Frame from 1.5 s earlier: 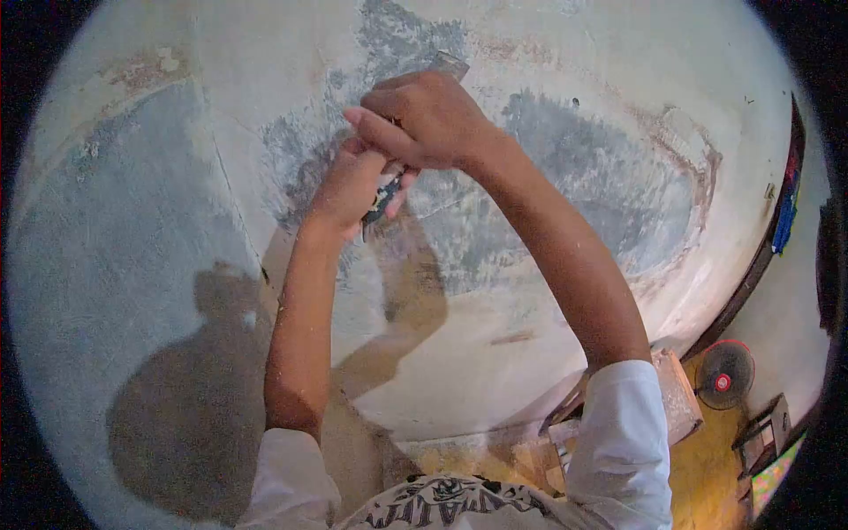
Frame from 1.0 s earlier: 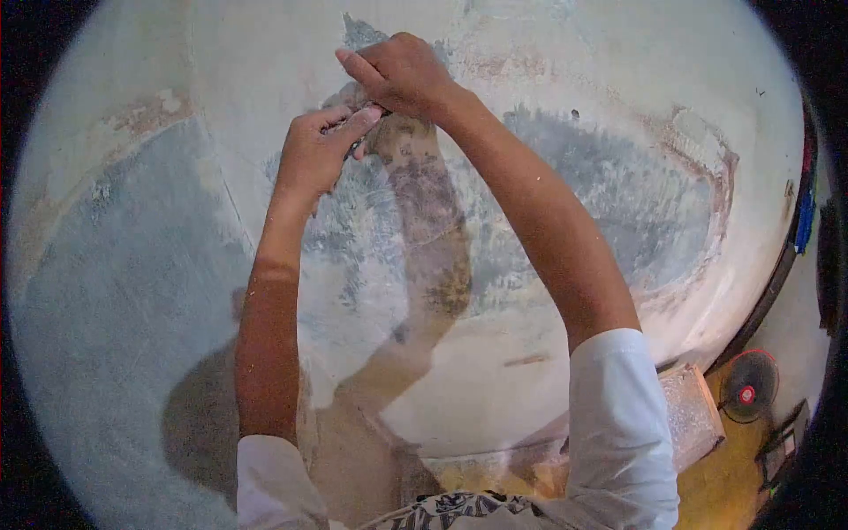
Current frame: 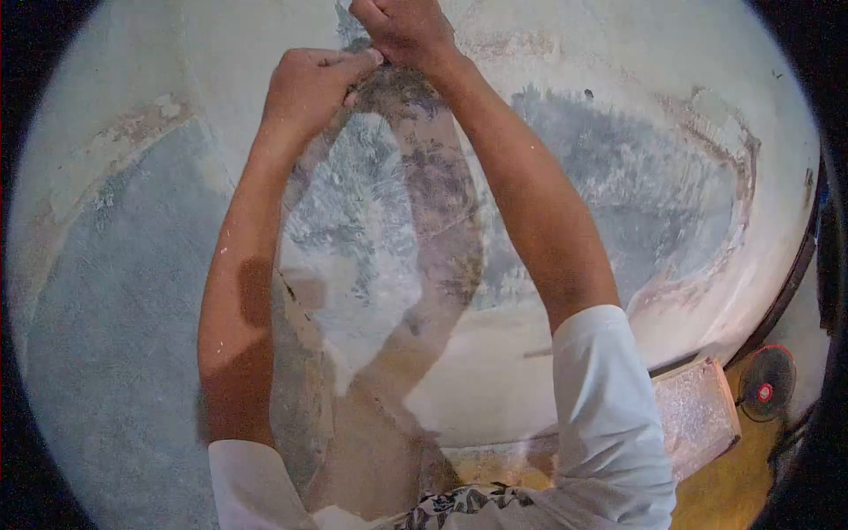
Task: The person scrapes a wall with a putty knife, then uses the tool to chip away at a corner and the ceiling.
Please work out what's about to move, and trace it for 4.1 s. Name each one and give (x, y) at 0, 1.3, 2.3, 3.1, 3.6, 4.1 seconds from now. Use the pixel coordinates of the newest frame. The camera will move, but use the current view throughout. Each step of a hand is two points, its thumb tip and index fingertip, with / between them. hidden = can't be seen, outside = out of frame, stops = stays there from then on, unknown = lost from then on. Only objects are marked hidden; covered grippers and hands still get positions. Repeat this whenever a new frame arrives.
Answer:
putty knife with paint-flecked dark handle: (382, 61) (388, 75) (437, 174) (475, 166) (472, 157) (473, 150)
left hand: (374, 59)/(357, 85) (385, 72)/(374, 90) (423, 192)/(439, 195) (456, 117)/(464, 138) (459, 99)/(455, 132) (454, 93)/(453, 122)
right hand: (345, 3)/(386, 21) (350, 12)/(382, 33) (441, 148)/(420, 166) (476, 174)/(461, 197) (470, 162)/(462, 185) (470, 151)/(463, 173)

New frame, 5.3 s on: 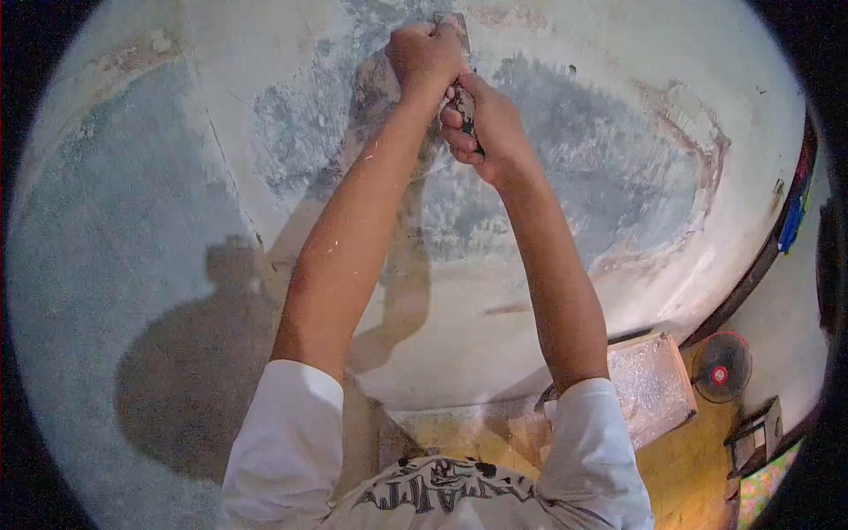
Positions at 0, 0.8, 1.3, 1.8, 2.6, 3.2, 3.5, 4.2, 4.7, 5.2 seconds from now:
putty knife with paint-flecked dark handle: (458, 79) (501, 271) (518, 268) (503, 165) (491, 97) (473, 106) (465, 102) (465, 101) (465, 99) (460, 94)
left hand: (455, 21)/(453, 50) (492, 203)/(479, 241) (512, 205)/(505, 236) (493, 114)/(508, 136) (492, 53)/(495, 79) (472, 59)/(476, 90) (464, 55)/(468, 84) (456, 52)/(458, 77) stops
right hand: (464, 76)/(454, 101) (496, 284)/(482, 295) (517, 309)/(501, 319) (500, 203)/(483, 205) (497, 112)/(475, 127) (479, 119)/(459, 137) (472, 116)/(455, 136) (476, 106)/(462, 125) (473, 109)/(461, 125) (469, 106)/(455, 122)

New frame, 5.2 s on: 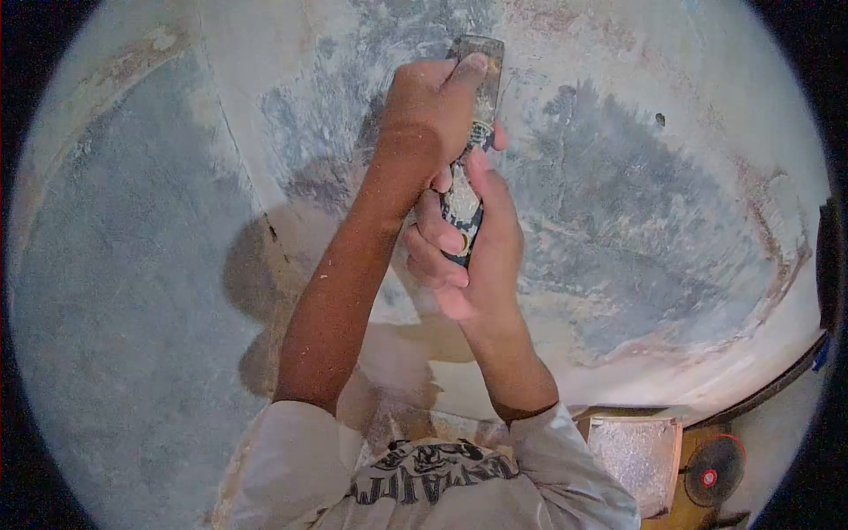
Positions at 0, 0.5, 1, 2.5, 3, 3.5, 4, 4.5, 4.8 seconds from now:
putty knife with paint-flecked dark handle: (477, 136) (485, 115) (497, 159) (471, 133) (495, 98) (521, 155) (508, 137) (499, 91) (517, 145)
left hand: (485, 63)/(488, 104) (487, 40)/(493, 82) (497, 84)/(494, 117) (482, 54)/(482, 91) (509, 23)/(503, 69) (525, 76)/(531, 116) (510, 51)/(513, 85) (502, 17)/(507, 60) (511, 77)/(507, 110)
right hand: (483, 159)/(450, 185) (499, 132)/(463, 158) (508, 169)/(473, 198) (476, 151)/(440, 182) (503, 120)/(465, 144) (531, 178)/(501, 207) (521, 154)/(491, 184) (515, 112)/(481, 142) (530, 167)/(489, 188)

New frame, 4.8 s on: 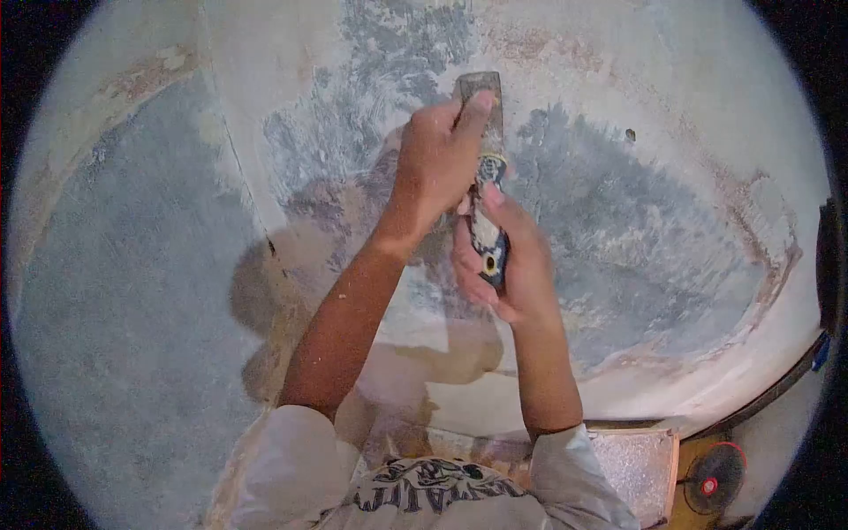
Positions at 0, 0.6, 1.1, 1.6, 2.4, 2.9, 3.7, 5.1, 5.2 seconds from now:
putty knife with paint-flecked dark handle: (490, 167) (506, 161) (507, 156) (479, 160) (466, 158) (465, 153) (458, 147) (464, 158) (466, 155)
left hand: (486, 104)/(484, 135) (503, 151)/(493, 159) (496, 146)/(487, 169) (461, 121)/(485, 139) (453, 90)/(470, 114) (465, 87)/(460, 98) (456, 67)/(452, 81) (465, 92)/(461, 99) (467, 80)/(461, 89)
right hand: (498, 187)/(463, 207) (516, 228)/(515, 160) (527, 220)/(514, 144) (472, 176)/(469, 95) (427, 176)/(453, 114) (416, 143)/(435, 107) (415, 125)/(440, 97) (427, 148)/(450, 140) (422, 142)/(443, 137)

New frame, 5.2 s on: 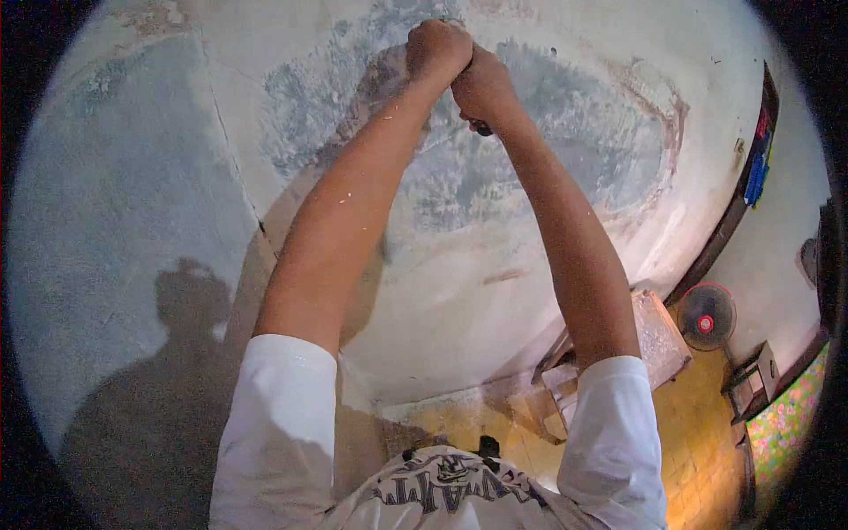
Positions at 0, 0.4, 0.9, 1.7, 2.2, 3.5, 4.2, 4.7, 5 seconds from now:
putty knife with paint-flecked dark handle: (465, 73) (471, 69) (470, 65) (458, 61) (467, 71) (550, 235) (579, 201) (560, 58) (552, 48)
left hand: (456, 27)/(442, 37) (470, 27)/(452, 32) (456, 24)/(441, 31) (450, 19)/(434, 22) (462, 29)/(444, 43) (554, 212)/(548, 230) (573, 183)/(563, 197) (554, 74)/(552, 48) (525, 52)/(524, 36)
right hand: (449, 60)/(453, 60) (451, 54)/(457, 42) (454, 56)/(454, 54) (443, 52)/(449, 38) (454, 66)/(455, 47) (545, 272)/(544, 221) (583, 228)/(581, 185) (576, 78)/(554, 50) (576, 71)/(552, 47)

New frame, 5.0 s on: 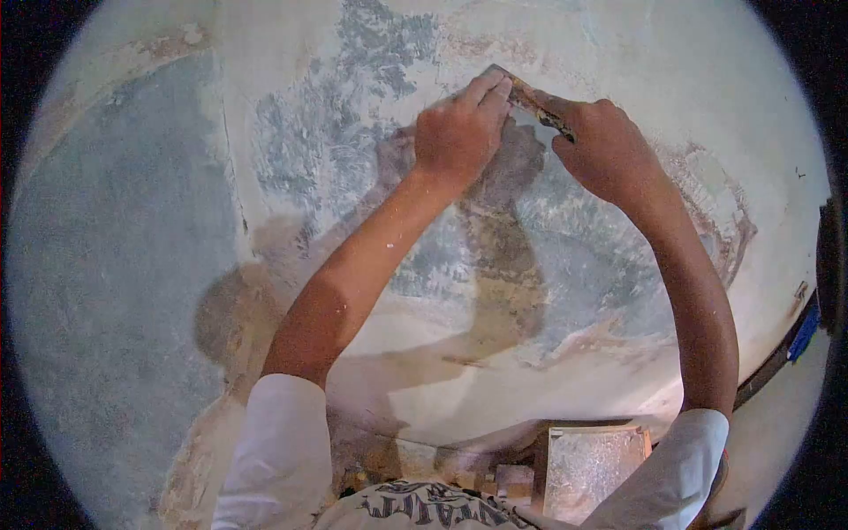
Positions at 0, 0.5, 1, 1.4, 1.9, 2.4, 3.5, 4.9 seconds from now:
putty knife with paint-flecked dark handle: (538, 106) (539, 101) (545, 104) (529, 94) (532, 94) (538, 108) (511, 123) (486, 123)
left hand: (501, 109)/(503, 87) (494, 93)/(507, 73) (506, 100)/(513, 81) (497, 97)/(503, 77) (514, 71)/(528, 92) (503, 62)/(519, 78) (487, 77)/(493, 106) (462, 68)/(468, 87)
right hand: (565, 142)/(539, 104) (564, 130)/(534, 91) (576, 130)/(554, 89) (563, 132)/(527, 76) (566, 130)/(530, 77) (535, 138)/(537, 87) (518, 161)/(516, 104) (476, 137)/(475, 103)

